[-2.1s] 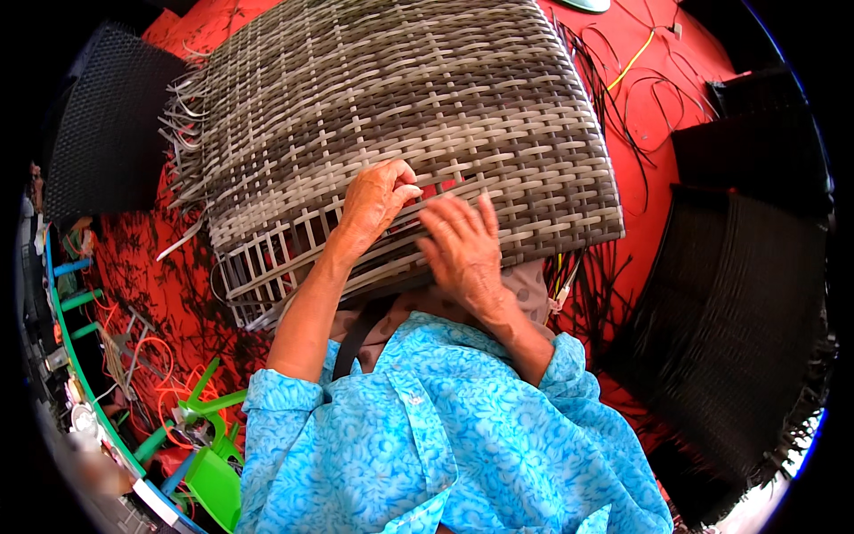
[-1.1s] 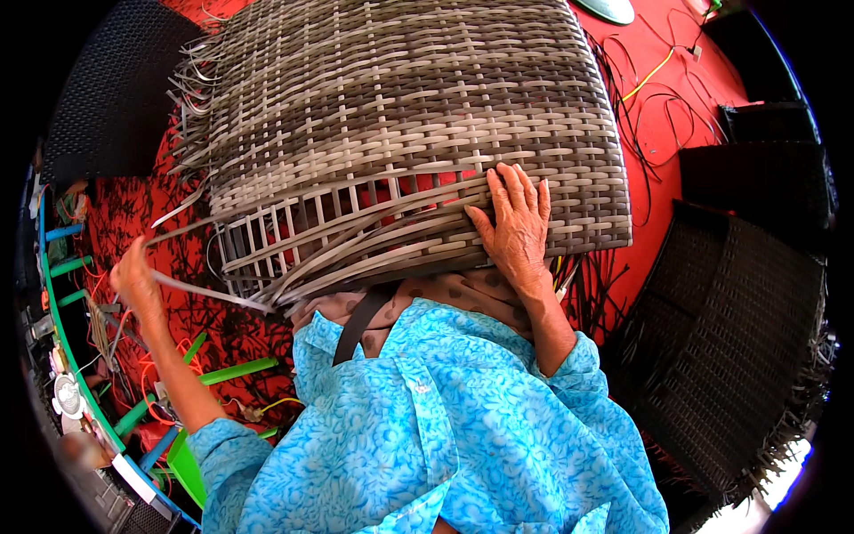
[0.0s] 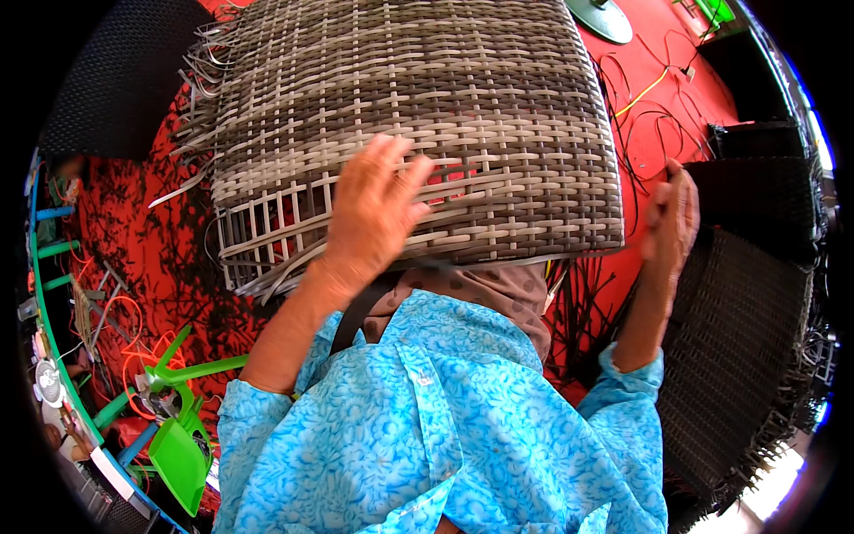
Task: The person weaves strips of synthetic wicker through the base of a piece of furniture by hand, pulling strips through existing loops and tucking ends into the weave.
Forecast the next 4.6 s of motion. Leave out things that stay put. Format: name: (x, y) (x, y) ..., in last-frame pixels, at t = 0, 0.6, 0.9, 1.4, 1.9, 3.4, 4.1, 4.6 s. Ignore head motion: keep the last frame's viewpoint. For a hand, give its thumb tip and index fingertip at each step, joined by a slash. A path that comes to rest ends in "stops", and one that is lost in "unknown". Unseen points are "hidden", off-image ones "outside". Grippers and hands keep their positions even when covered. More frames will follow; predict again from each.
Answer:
gray synthetic wicker strip: hidden (473, 193) (470, 211) (455, 190) (457, 182) (435, 201) (425, 205) (378, 180)
left hand: (422, 195)/(427, 154) (432, 198)/(429, 190) (464, 216)/(473, 205) (433, 180)/(426, 178) (433, 174)/(435, 175) (401, 178)/(405, 182) (401, 181)/(400, 180) (359, 176)/(365, 179)
right hand: (681, 174)/(669, 160) (521, 167)/(520, 163) (513, 160)/(516, 164) (496, 162)/(499, 160) (496, 160)/(497, 156) (431, 174)/(439, 174) (418, 177)/(425, 172) (384, 171)/(391, 169)

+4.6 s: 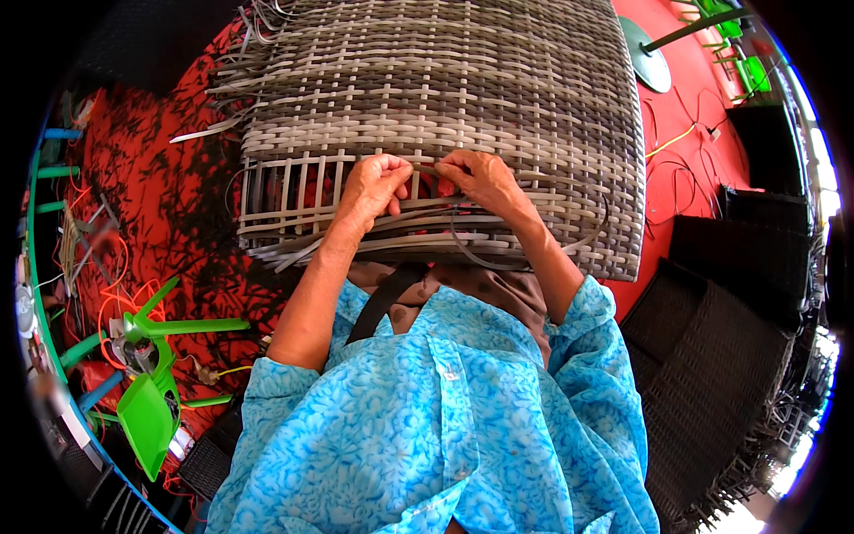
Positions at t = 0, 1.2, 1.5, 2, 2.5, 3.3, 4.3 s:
gray synthetic wicker strip: (427, 168) (388, 171) (386, 172) (376, 163) (382, 166) (349, 173) (309, 170)
left hand: (409, 160)/(412, 164) (348, 165)/(351, 171) (358, 165)/(361, 169) (357, 158)/(360, 162) (367, 168)/(372, 171) (328, 166)/(334, 170) (291, 168)/(297, 172)
right hand: (437, 161)/(441, 161) (430, 176)/(427, 164) (413, 150)/(406, 144) (397, 152)/(394, 152) (398, 172)/(405, 177) (363, 170)/(373, 174) (323, 168)/(335, 176)

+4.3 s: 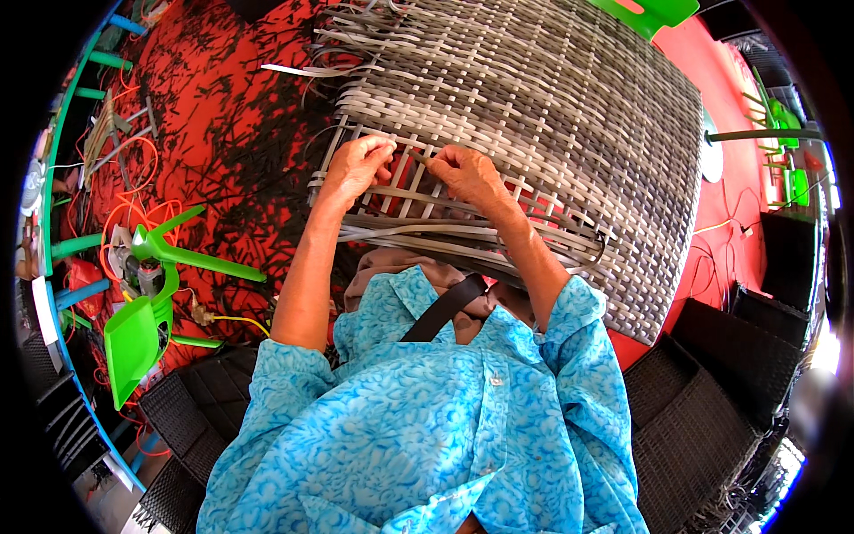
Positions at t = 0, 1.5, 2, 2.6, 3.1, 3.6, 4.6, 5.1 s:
gray synthetic wicker strip: (411, 152) (381, 149) (369, 146) (346, 139) (349, 138) (349, 138) (316, 124) (245, 122)
left hand: (394, 143)/(395, 149) (364, 144)/(366, 143) (345, 132)/(342, 140) (326, 138)/(329, 138) (333, 131)/(330, 111) (336, 128)/(338, 138) (288, 101)/(288, 106) (155, 90)/(157, 91)
right hand: (429, 157)/(433, 167) (398, 153)/(401, 160) (396, 150)/(397, 147) (358, 138)/(366, 149) (360, 139)/(366, 152) (358, 138)/(367, 147) (481, 250)/(481, 233) (551, 246)/(560, 224)

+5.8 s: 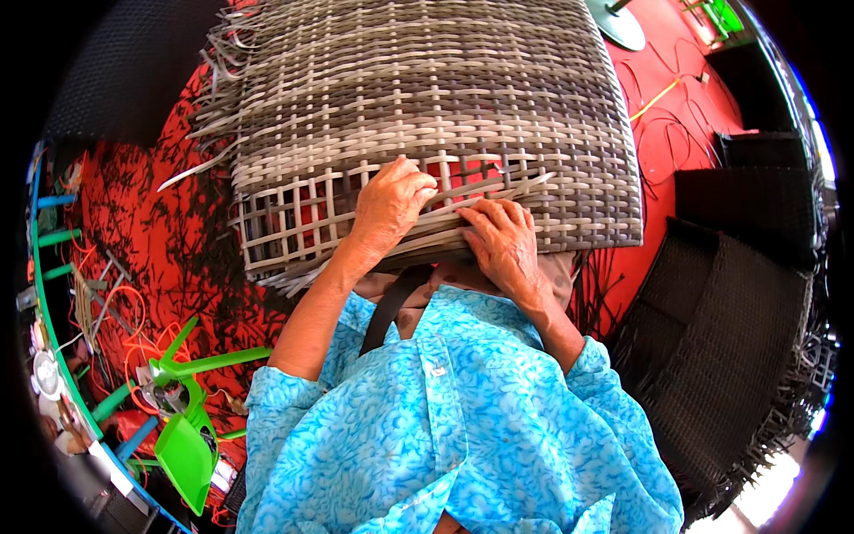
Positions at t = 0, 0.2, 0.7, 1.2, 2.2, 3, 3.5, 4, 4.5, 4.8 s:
gray synthetic wicker strip: (474, 196) (495, 203) (500, 172) (511, 171) (493, 166) (495, 169) (520, 160) (510, 171) (505, 157) (506, 158)
left hand: (431, 186)/(431, 182) (466, 172)/(470, 161) (485, 164)/(489, 159) (488, 163)/(507, 156) (481, 167)/(493, 159) (481, 164)/(495, 161) (511, 149)/(517, 144) (504, 159)/(504, 164) (483, 159)/(488, 155) (495, 156)/(494, 151)
right hand: (470, 229)/(469, 212) (487, 235)/(488, 224) (508, 189)/(509, 181) (506, 197)/(509, 186) (507, 175)/(505, 158) (501, 177)/(505, 171) (510, 170)/(513, 169) (517, 184)/(516, 178) (515, 158)/(516, 148) (516, 161)/(510, 164)

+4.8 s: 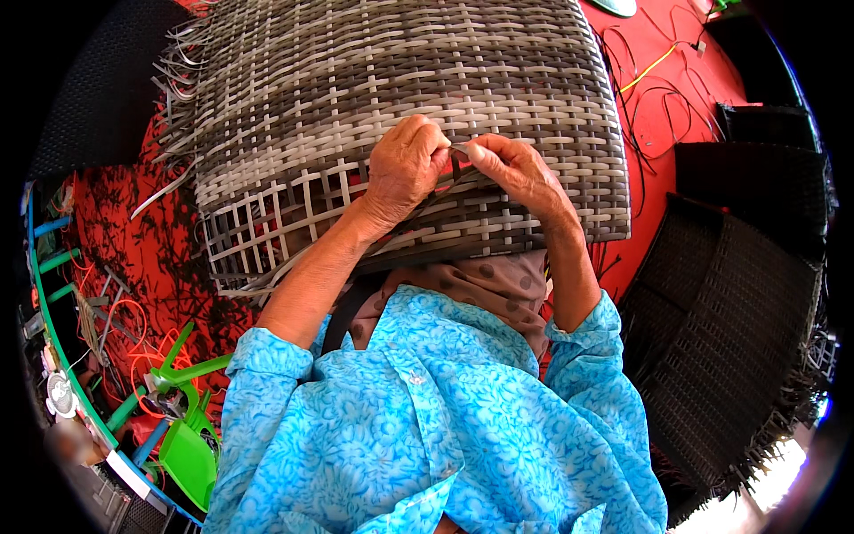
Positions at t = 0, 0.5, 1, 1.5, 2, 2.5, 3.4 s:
gray synthetic wicker strip: (458, 148) (434, 157) (440, 163) (451, 161) (448, 161) (416, 157) (403, 156)
left hand: (447, 147)/(441, 143) (407, 166)/(403, 159) (418, 167)/(411, 164) (411, 157)/(414, 147) (420, 168)/(417, 161) (383, 145)/(387, 143) (382, 146)/(379, 150)
right hand: (466, 152)/(467, 154) (463, 162)/(463, 159) (473, 171)/(476, 168) (478, 163)/(482, 157) (477, 159)/(481, 154) (449, 162)/(451, 155) (430, 177)/(430, 155)

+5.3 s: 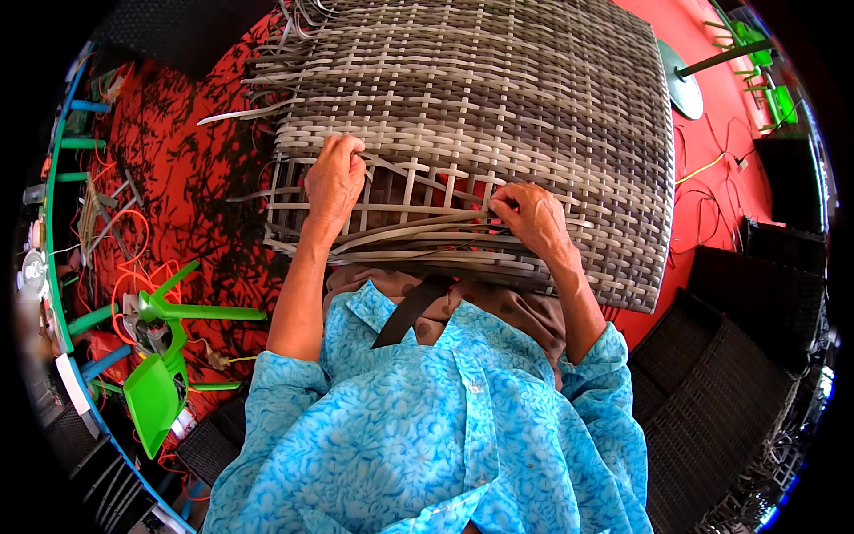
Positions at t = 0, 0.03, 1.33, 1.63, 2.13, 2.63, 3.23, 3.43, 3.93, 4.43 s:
gray synthetic wicker strip: (414, 176) (415, 176) (276, 193) (265, 195) (264, 184) (228, 164) hidden hidden hidden hidden
left hand: (358, 157)/(359, 145) (359, 160)/(360, 147) (391, 206)/(388, 196) (258, 190)/(254, 196) (248, 174)/(251, 175) (210, 150)/(215, 153) (387, 190)/(388, 173) (380, 186)/(379, 170) (343, 185)/(320, 158) (347, 180)/(331, 152)
right hand: (498, 201)/(502, 198) (496, 201)/(501, 198) (481, 228)/(489, 204) (465, 233)/(475, 206) (417, 254)/(424, 227) (402, 255)/(407, 212) (404, 235)/(422, 190) (408, 231)/(430, 187) (414, 228)/(429, 187) (414, 227)/(440, 185)

